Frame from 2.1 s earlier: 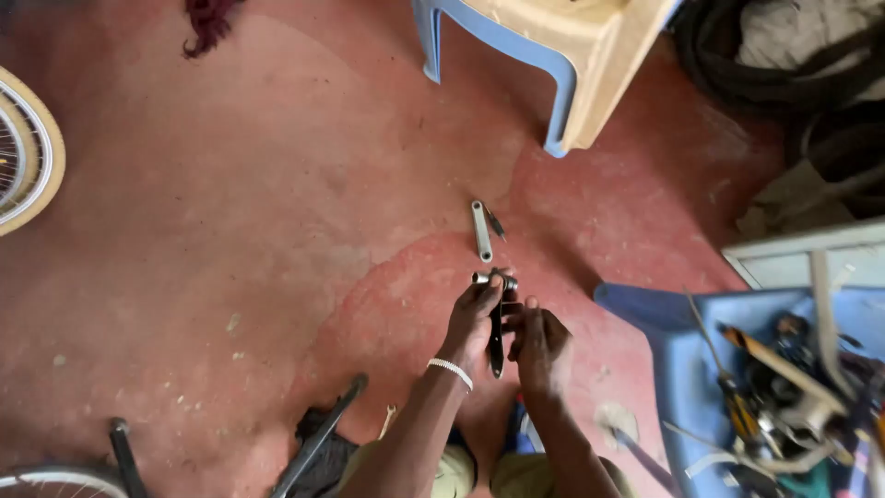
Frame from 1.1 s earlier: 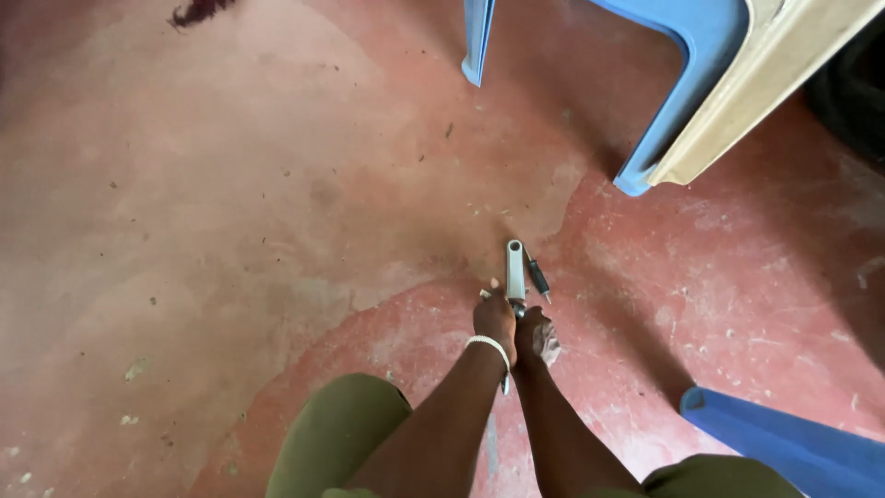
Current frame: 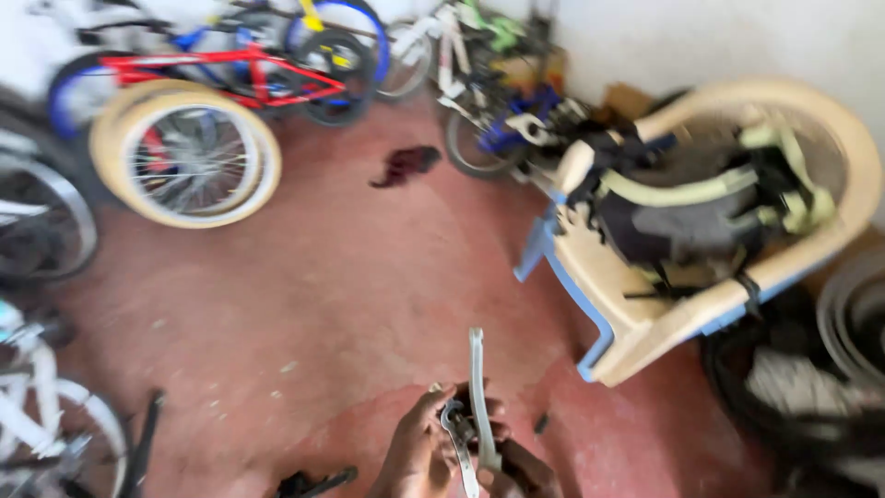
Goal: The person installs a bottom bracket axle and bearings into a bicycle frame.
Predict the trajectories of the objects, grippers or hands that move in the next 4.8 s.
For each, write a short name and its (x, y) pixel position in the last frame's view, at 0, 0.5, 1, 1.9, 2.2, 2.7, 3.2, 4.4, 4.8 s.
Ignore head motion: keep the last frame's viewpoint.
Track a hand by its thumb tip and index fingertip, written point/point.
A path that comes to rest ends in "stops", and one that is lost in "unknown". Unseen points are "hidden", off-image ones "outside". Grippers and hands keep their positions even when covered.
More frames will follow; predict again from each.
silver crank arm: (478, 398) (389, 380) (298, 436) (242, 384) (218, 414) (257, 423) outside outside (60, 441)
crank puller tool with flat handle: (460, 443) (342, 414) (264, 455) (181, 394) (141, 430) outside outside outside (3, 475)
left hand: (443, 392)/(479, 388) (383, 387)/(391, 383) (267, 411)/(307, 409) (176, 373)/(232, 342) (127, 408)/(214, 368) (26, 496)/(131, 482) outside outside (32, 452)/(37, 430)
right hand: (493, 478)/(480, 449) (412, 460)/(408, 442) (428, 416)/(412, 398) (375, 338)/(403, 389) (360, 368)/(332, 363) (320, 408)/(288, 415) outside/(170, 495) outside outside

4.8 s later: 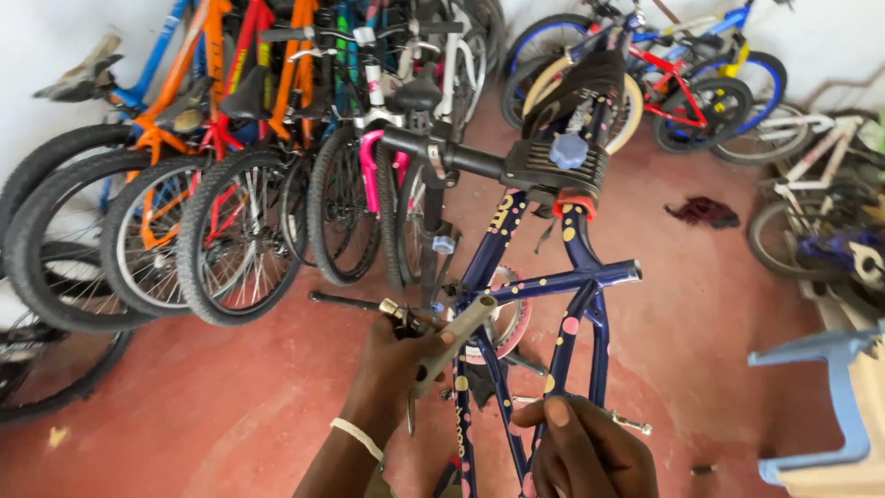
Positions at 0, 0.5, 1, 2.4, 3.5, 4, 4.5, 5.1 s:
silver crank arm: (452, 340) (431, 297) (432, 300) (471, 226) (489, 297) (489, 286) (483, 293) (468, 292)
crank puller tool with flat handle: (408, 349) (382, 316) (345, 337) (448, 249) (450, 302) (450, 286) (413, 313) (401, 323)
left hand: (442, 341)/(433, 326) (409, 281)/(425, 296) (371, 296)/(380, 308) (467, 264)/(456, 241) (461, 308)/(473, 285) (466, 304)/(472, 276) (443, 277)/(452, 284) (437, 278)/(455, 284)
right hand: (562, 412)/(520, 425) (393, 380)/(411, 389) (423, 375)/(428, 394) (582, 358)/(575, 365) (588, 377)/(580, 365) (614, 432)/(611, 408) outside (489, 288)/(490, 312)

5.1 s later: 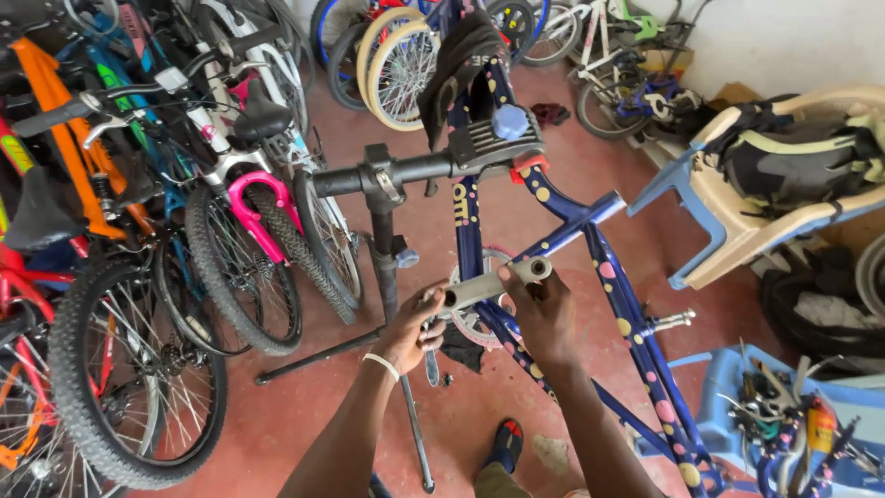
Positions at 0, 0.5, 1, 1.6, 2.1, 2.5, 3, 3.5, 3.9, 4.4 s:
crank puller tool with flat handle: (430, 346) (444, 345) (451, 345) (443, 373) (451, 350) (440, 340) (430, 353) (428, 329) (435, 315) (439, 321)
left hand: (441, 286)/(448, 280) (445, 292)/(452, 276) (452, 297)/(449, 281) (424, 305)/(441, 320) (433, 309)/(451, 307) (435, 325)/(444, 291) (435, 328)/(437, 298) (402, 304)/(422, 285) (413, 304)/(422, 283) (399, 306)/(408, 315)
right hand: (503, 267)/(512, 286) (498, 266)/(509, 283) (496, 270)/(510, 284) (512, 306)/(502, 294) (488, 309)/(478, 330) (486, 317)/(468, 316) (476, 323)/(462, 327) (436, 343)/(428, 364) (438, 348)/(448, 362) (450, 348)/(458, 355)

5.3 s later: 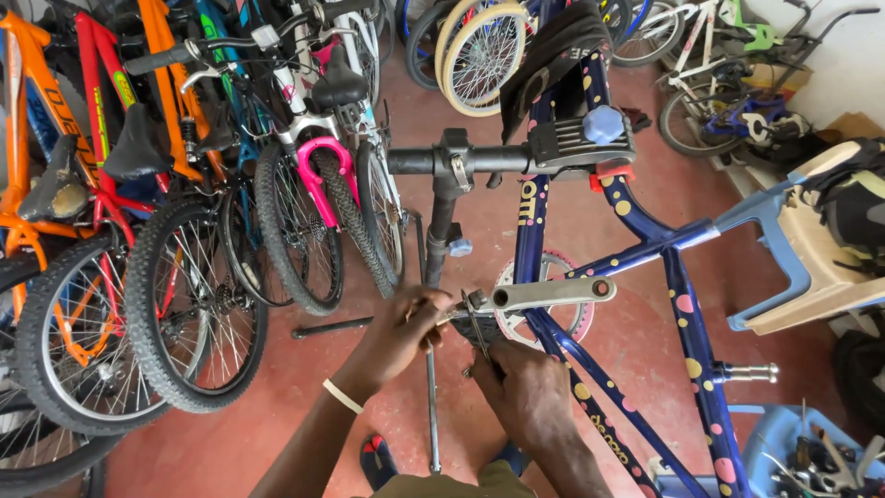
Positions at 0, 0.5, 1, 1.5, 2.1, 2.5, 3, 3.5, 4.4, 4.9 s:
crank puller tool with flat handle: (474, 326) (471, 331) (476, 335) (483, 334) (494, 330) (494, 330) (508, 331) (508, 332) (467, 345) (463, 349)
left hand: (438, 307)/(452, 304) (453, 332)/(446, 312) (460, 324)/(460, 310) (468, 326)/(469, 317) (478, 328)/(477, 307) (465, 330)/(475, 310) (476, 330)/(493, 308) (481, 321)/(487, 318) (448, 347)/(442, 333) (449, 352)/(446, 335)
right hand: (480, 361)/(495, 377) (479, 366)/(491, 382) (480, 368)/(494, 384) (490, 370)/(502, 386) (496, 367)/(513, 391) (499, 369)/(511, 389) (505, 370)/(519, 397) (506, 374)/(518, 389) (479, 381)/(493, 395) (476, 384)/(495, 402)

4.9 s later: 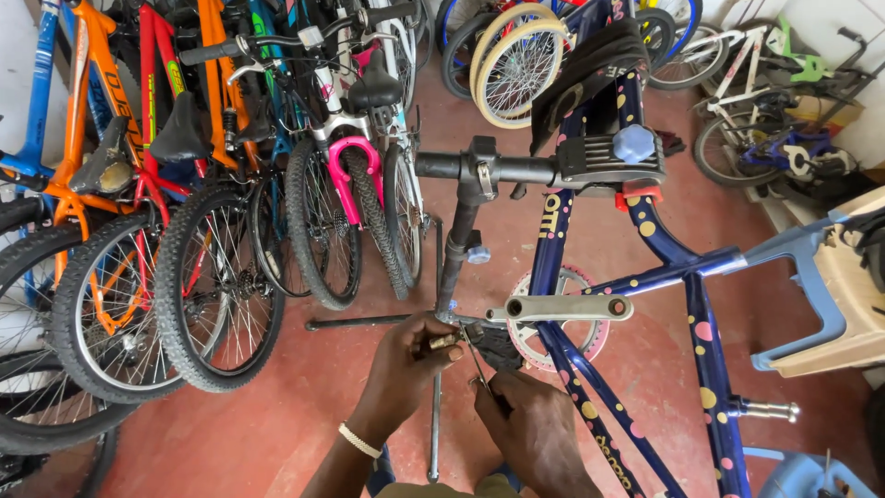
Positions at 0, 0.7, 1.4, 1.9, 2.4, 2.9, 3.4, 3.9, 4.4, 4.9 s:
crank puller tool with flat handle: (472, 354) (485, 349) (489, 350) (491, 344) (497, 349) (486, 353) (482, 354) (481, 351) (480, 349) (475, 353)
left hand: (457, 356)/(456, 339) (459, 328)/(469, 343) (476, 348)/(478, 327) (479, 346)/(472, 313) (459, 331)/(470, 344) (443, 336)/(454, 335) (465, 353)/(469, 341) (471, 352)/(470, 335) (461, 349)/(466, 329) (455, 354)/(459, 333)
right hand: (481, 391)/(498, 411) (494, 392)/(510, 410) (496, 391)/(509, 410) (487, 384)/(505, 412) (502, 387)/(513, 395) (496, 392)/(508, 404) (498, 392)/(510, 402) (495, 389)/(509, 401) (490, 387)/(505, 404) (483, 388)/(496, 402)

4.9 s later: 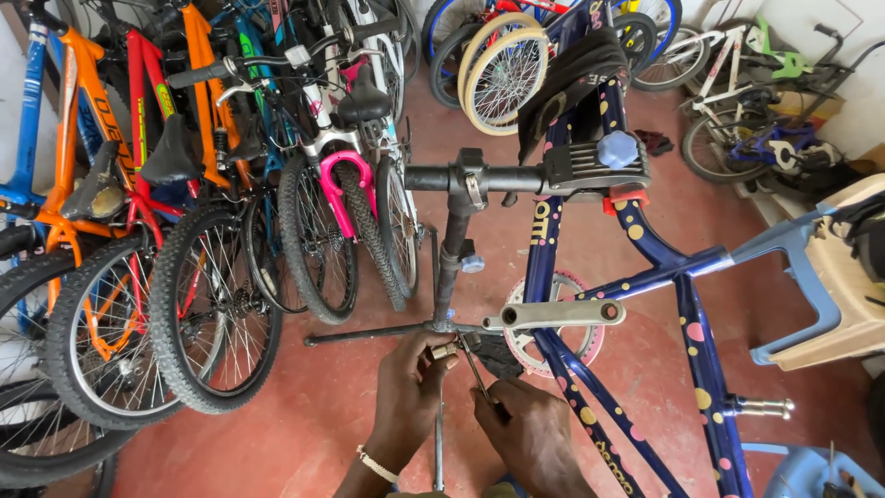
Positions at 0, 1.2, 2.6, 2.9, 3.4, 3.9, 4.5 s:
crank puller tool with flat handle: (470, 362) (471, 362) (469, 364) (472, 361) (503, 348) stops
left hand: (451, 364)/(454, 343) (449, 340)/(460, 353) (436, 344)/(451, 342) (461, 362)/(453, 339) (489, 343)/(486, 322) (496, 341)/(493, 321) (495, 336)/(487, 318)
right hand: (479, 397)/(493, 411) (479, 394)/(492, 408) (478, 392)/(494, 413) (478, 392)/(496, 414) (502, 386)/(514, 410) stops

